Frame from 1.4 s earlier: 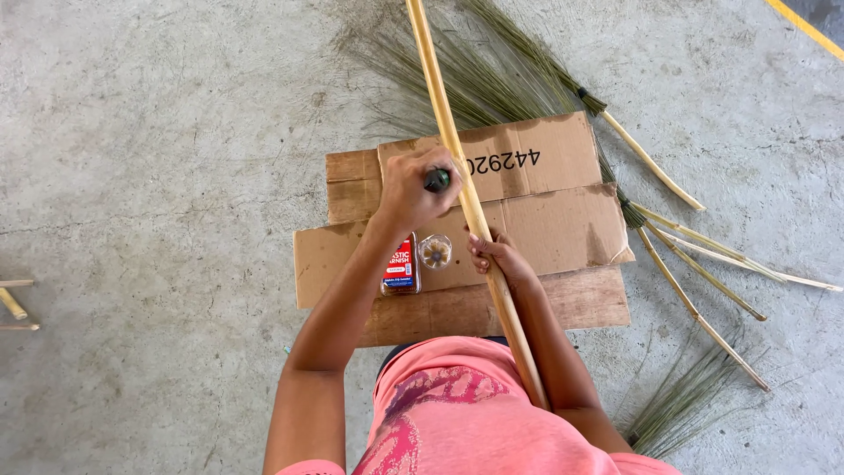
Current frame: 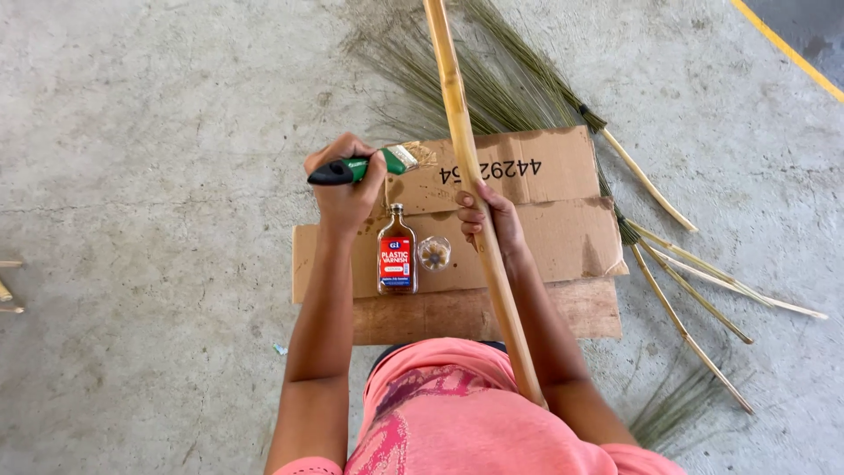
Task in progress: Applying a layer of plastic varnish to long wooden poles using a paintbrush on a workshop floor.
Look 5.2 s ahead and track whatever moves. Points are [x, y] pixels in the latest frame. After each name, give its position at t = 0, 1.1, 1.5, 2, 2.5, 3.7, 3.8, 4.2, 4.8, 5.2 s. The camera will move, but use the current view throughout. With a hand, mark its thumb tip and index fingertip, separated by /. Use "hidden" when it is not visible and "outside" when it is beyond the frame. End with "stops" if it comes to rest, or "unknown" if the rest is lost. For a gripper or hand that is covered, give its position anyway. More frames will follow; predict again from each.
long bamboo pole: [472, 185] [464, 183] [471, 184] [473, 184] [476, 185] [482, 196] [486, 196] [486, 196] [496, 200] [501, 198]
green and black paintbrush: [372, 165] [435, 130] [443, 127] [444, 144] [451, 156] [409, 175] [419, 211] [434, 248] [430, 250] [383, 197]
left hand: [378, 148]/[371, 165] [445, 117]/[439, 127] [448, 115]/[445, 124] [463, 137]/[448, 149] [465, 151]/[449, 161] [425, 173]/[419, 173] [436, 216]/[427, 215] [445, 246]/[430, 248] [441, 243]/[426, 250] [393, 191]/[390, 194]
right hand: [483, 180]/[472, 187] [479, 208]/[456, 200] [490, 209]/[468, 204] [496, 198]/[461, 202] [493, 198]/[470, 205] [490, 204]/[470, 210] [497, 201]/[476, 208] [500, 200]/[475, 206] [511, 203]/[477, 205] [517, 202]/[495, 207]

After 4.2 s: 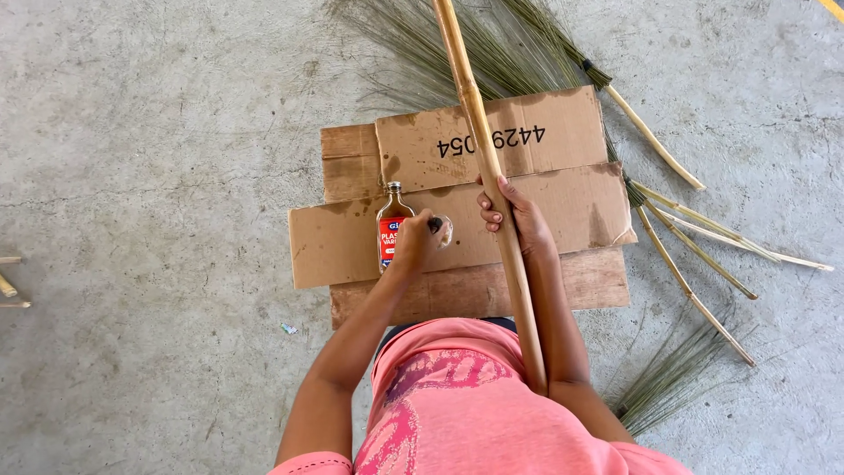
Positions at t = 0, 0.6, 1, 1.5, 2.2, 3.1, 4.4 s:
green and black paintbrush: [435, 226] [431, 228] [381, 178] [465, 116] [472, 104] [454, 136] [447, 116]
left hand: [447, 223]/[431, 226] [443, 221]/[427, 229] [391, 172]/[387, 175] [477, 110]/[457, 116] [484, 106]/[468, 92] [472, 128]/[457, 136] [466, 112]/[453, 115]
right hand: [506, 175]/[479, 182] [517, 177]/[481, 181] [524, 177]/[501, 184] [490, 185]/[478, 189] [475, 197]/[477, 198] [487, 201]/[497, 176] [511, 169]/[484, 164]

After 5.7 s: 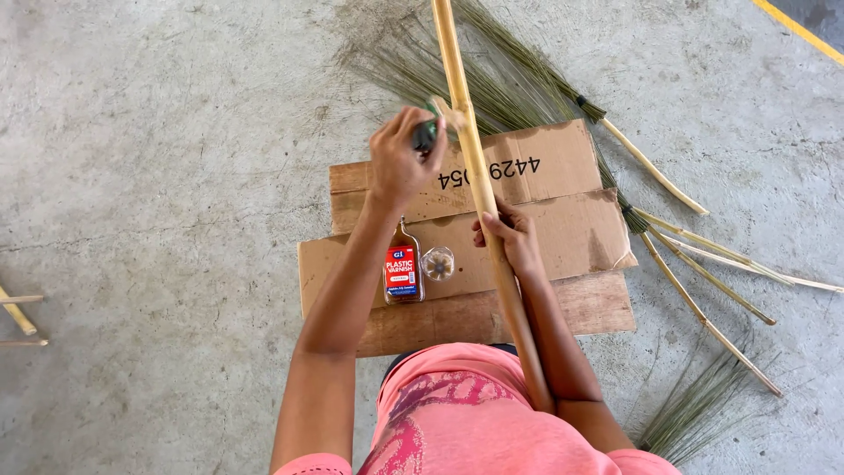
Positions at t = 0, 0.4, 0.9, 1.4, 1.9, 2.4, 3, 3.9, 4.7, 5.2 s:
long bamboo pole: [481, 187] [480, 188] [465, 190] [456, 188] [473, 190] [473, 194] [463, 192] [494, 204] [488, 203] [486, 204]
green and black paintbrush: [430, 131] [459, 149] [437, 137] [415, 142] [426, 181] [436, 165] [396, 144] [410, 243] [428, 266] [418, 262]
left hand: [445, 122]/[435, 127] [470, 145]/[461, 144] [451, 127]/[438, 131] [429, 134]/[418, 142] [434, 173]/[425, 183] [450, 156]/[441, 165] [408, 137]/[400, 145] [416, 234]/[407, 243] [438, 260]/[423, 265] [427, 254]/[413, 263]
right hand: [486, 214]/[487, 193] [475, 225]/[481, 201] [473, 229]/[485, 203] [479, 222]/[469, 214] [475, 236]/[487, 214] [481, 210]/[469, 205] [469, 234]/[476, 206] [492, 222]/[500, 201] [484, 226]/[493, 201] [485, 231]/[495, 203]

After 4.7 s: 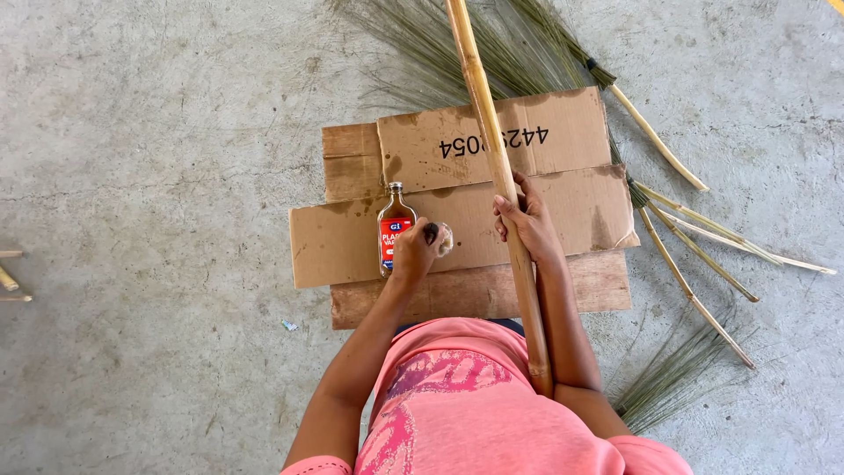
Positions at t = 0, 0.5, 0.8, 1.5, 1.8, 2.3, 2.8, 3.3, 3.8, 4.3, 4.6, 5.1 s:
long bamboo pole: [502, 172] [500, 173] [498, 167] [491, 157] [491, 158] [490, 161] [483, 161] [485, 164] [489, 158] [490, 148] [486, 148] [480, 144]
green and black paintbrush: [433, 234] [424, 231] [391, 163] [468, 112] [464, 130] [441, 119] [430, 126] [419, 120] [436, 132] [440, 128] [418, 126] [439, 140]
left hand: [443, 228]/[427, 233] [434, 223]/[419, 231] [400, 149]/[396, 166] [482, 108]/[468, 114] [481, 120]/[463, 132] [448, 105]/[436, 119] [437, 112]/[431, 122] [426, 109]/[415, 120] [452, 121]/[441, 130] [448, 116]/[437, 131] [429, 111]/[423, 124] [451, 129]/[443, 140]
right hand: [497, 197]/[508, 170] [497, 202]/[509, 171] [493, 205]/[505, 174] [489, 202]/[501, 176] [498, 194]/[506, 169] [484, 198]/[490, 181] [480, 200]/[502, 166] [484, 193]/[500, 158] [490, 188]/[497, 155] [491, 173]/[495, 154] [477, 194]/[492, 171] [480, 190]/[501, 155]

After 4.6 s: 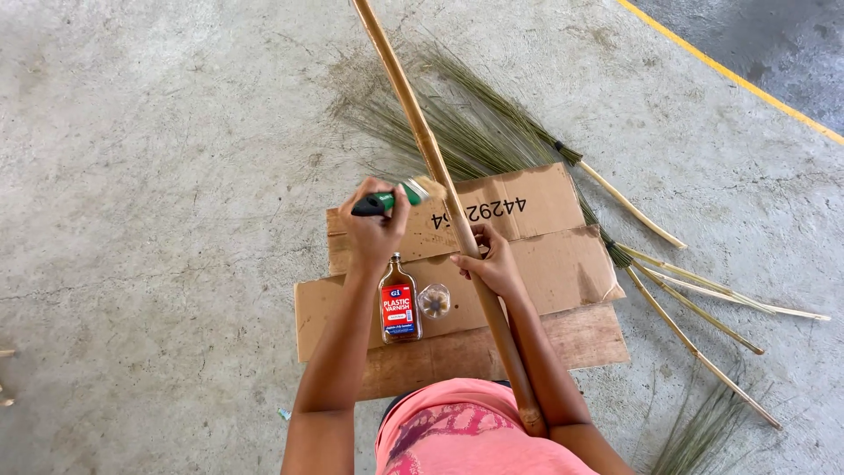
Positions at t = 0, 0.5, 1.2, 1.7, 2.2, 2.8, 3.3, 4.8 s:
long bamboo pole: [458, 216] [453, 213] [441, 213] [444, 211] [493, 213] [468, 206] [480, 213] [463, 217]
green and black paintbrush: [394, 199] [414, 210] [416, 211] [366, 186] [456, 270] [454, 273] [437, 133] [432, 189]
left hand: [403, 187]/[399, 197] [423, 200]/[417, 209] [421, 198]/[412, 212] [376, 195]/[365, 185] [500, 280]/[473, 275] [496, 287]/[468, 282] [458, 155]/[455, 156] [445, 186]/[436, 188]
right hand: [453, 257]/[465, 236] [456, 253]/[472, 222] [449, 269]/[465, 255] [450, 266]/[463, 258] [485, 216]/[487, 216] [475, 247]/[471, 243] [485, 236]/[480, 234] [476, 253]/[461, 247]

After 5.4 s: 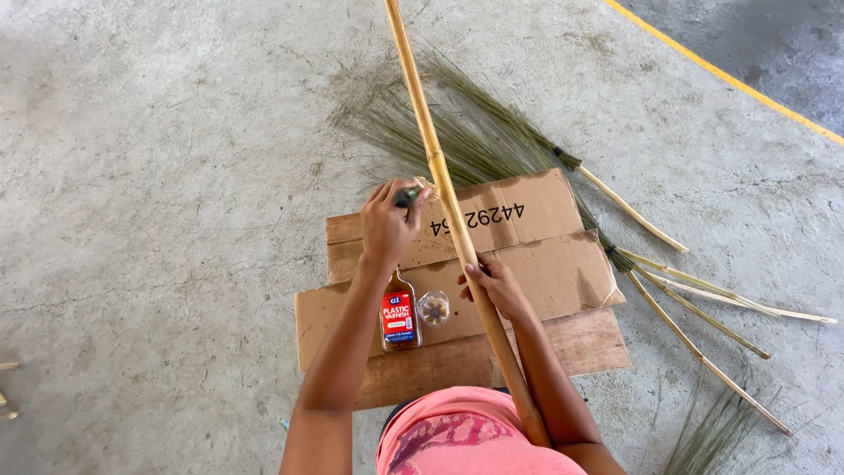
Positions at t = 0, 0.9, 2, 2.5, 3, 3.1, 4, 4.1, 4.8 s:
long bamboo pole: [455, 222] [483, 225] [490, 231] [479, 230] [465, 228] [470, 229] [464, 230] [476, 232] [485, 234]
green and black paintbrush: [413, 195] [399, 208] [399, 248] [385, 235] [420, 207] [413, 207] [413, 192] [410, 230] [436, 302]
left hand: [427, 191]/[415, 192] [412, 211]/[401, 199] [406, 243]/[400, 249] [398, 231]/[400, 234] [431, 203]/[421, 204] [424, 201]/[419, 205] [425, 188]/[413, 195] [427, 226]/[420, 240] [445, 302]/[432, 301]
right hand: [470, 264]/[465, 256] [476, 262]/[482, 240] [488, 265]/[489, 229] [474, 283]/[489, 266] [475, 276]/[474, 260] [481, 268]/[477, 253] [471, 265]/[471, 249] [478, 261]/[481, 246] [486, 263]/[489, 247]

